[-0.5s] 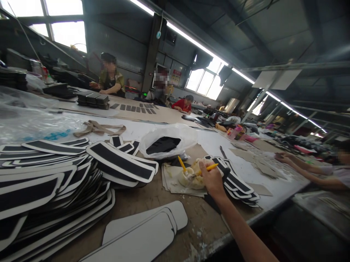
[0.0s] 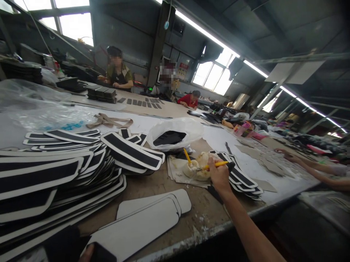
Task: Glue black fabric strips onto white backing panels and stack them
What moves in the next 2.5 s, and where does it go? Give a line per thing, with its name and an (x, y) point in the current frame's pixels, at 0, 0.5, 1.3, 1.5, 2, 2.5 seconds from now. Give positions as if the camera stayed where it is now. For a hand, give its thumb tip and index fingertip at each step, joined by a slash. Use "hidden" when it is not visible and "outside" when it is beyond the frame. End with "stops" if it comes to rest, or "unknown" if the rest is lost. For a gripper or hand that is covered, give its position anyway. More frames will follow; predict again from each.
yellow-handled glue brush: (215, 165) (198, 166) (183, 215) (191, 215) (211, 233) outside
bundle of black fabric strips: hidden (76, 253) (78, 257) (76, 258) (75, 257) outside
right hand: (210, 157)/(210, 163) (193, 168)/(195, 171) (180, 206)/(180, 210) (184, 209)/(183, 212) (198, 225)/(195, 240) outside

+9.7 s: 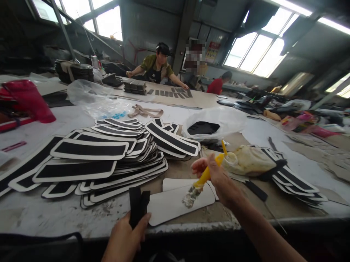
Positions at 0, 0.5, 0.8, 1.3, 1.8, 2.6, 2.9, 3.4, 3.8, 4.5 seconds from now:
yellow-handled glue brush: (202, 180) (181, 198) (208, 197) (227, 190) (203, 219) (189, 224) (194, 227) (196, 224) (225, 188) (163, 193)
bundle of black fabric strips: (138, 206) (139, 206) (138, 206) (137, 206) (138, 204) (159, 234) (151, 227) (157, 229) (148, 222) (134, 211)
black fabric strip: hidden hidden hidden hidden hidden hidden (170, 215) (177, 213) (223, 221) (170, 205)
left hand: (151, 212)/(145, 227) (150, 212)/(151, 234) (153, 211)/(152, 236) (152, 212)/(149, 236) (155, 208)/(150, 231) (176, 242)/(181, 257) (169, 230)/(174, 237) (178, 235)/(181, 241) unknown
right hand: (209, 155)/(194, 169) (181, 185)/(182, 196) (203, 185)/(204, 196) (224, 180)/(227, 191) (199, 210)/(198, 224) (174, 219)/(178, 232) (175, 215)/(181, 220) (181, 210)/(185, 217) (205, 184)/(210, 193) (160, 202)/(165, 203)

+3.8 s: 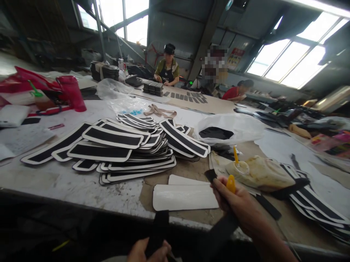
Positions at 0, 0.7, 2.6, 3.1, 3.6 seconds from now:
yellow-handled glue brush: (231, 188) (169, 185) (213, 185) (213, 186) (227, 184)
bundle of black fabric strips: (154, 205) (142, 194) (155, 183) (152, 183) (149, 184)
black fabric strip: (225, 217) (175, 201) (176, 204) (174, 204) (175, 200)
right hand: (211, 180)/(215, 190) (165, 192)/(170, 194) (207, 188)/(211, 191) (207, 189)/(212, 191) (221, 182)/(222, 191)

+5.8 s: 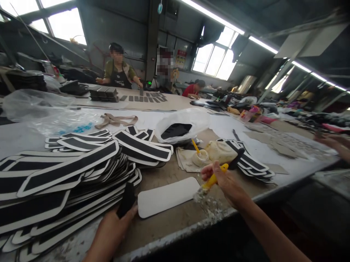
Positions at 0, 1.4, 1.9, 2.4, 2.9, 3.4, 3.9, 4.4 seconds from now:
yellow-handled glue brush: (211, 181) (210, 146) (224, 148) (233, 167) (165, 206) (175, 200) (204, 186) (180, 201)
bundle of black fabric strips: (127, 200) hidden hidden (119, 223) (114, 230) (113, 228) (113, 227) (116, 226)
right hand: (214, 163)/(204, 175) (206, 147)/(206, 149) (219, 145)/(220, 146) (224, 162)/(228, 161) (167, 196)/(169, 198) (172, 195)/(174, 196) (200, 183)/(203, 184) (177, 194)/(179, 197)

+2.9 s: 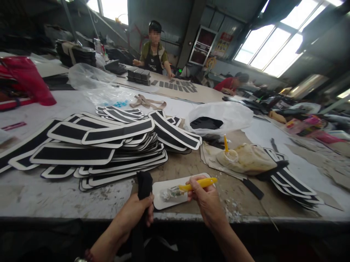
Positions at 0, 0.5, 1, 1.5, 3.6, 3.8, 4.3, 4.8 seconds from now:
yellow-handled glue brush: (190, 187) (200, 186) (233, 183) (205, 188) (231, 186) (182, 188) (160, 185) (168, 188)
bundle of black fabric strips: (144, 191) (143, 188) (144, 188) (145, 188) hidden (138, 197) (142, 190) (145, 186)
black fabric strip: hidden hidden hidden hidden (226, 205) (190, 203) (181, 198) (184, 198)
right hand: (194, 179)/(194, 182) (198, 179)/(199, 182) (229, 178)/(231, 180) (204, 181)/(203, 184) (214, 190)/(218, 197) (180, 196)/(186, 201) (162, 192)/(163, 193) (174, 197)/(175, 194)

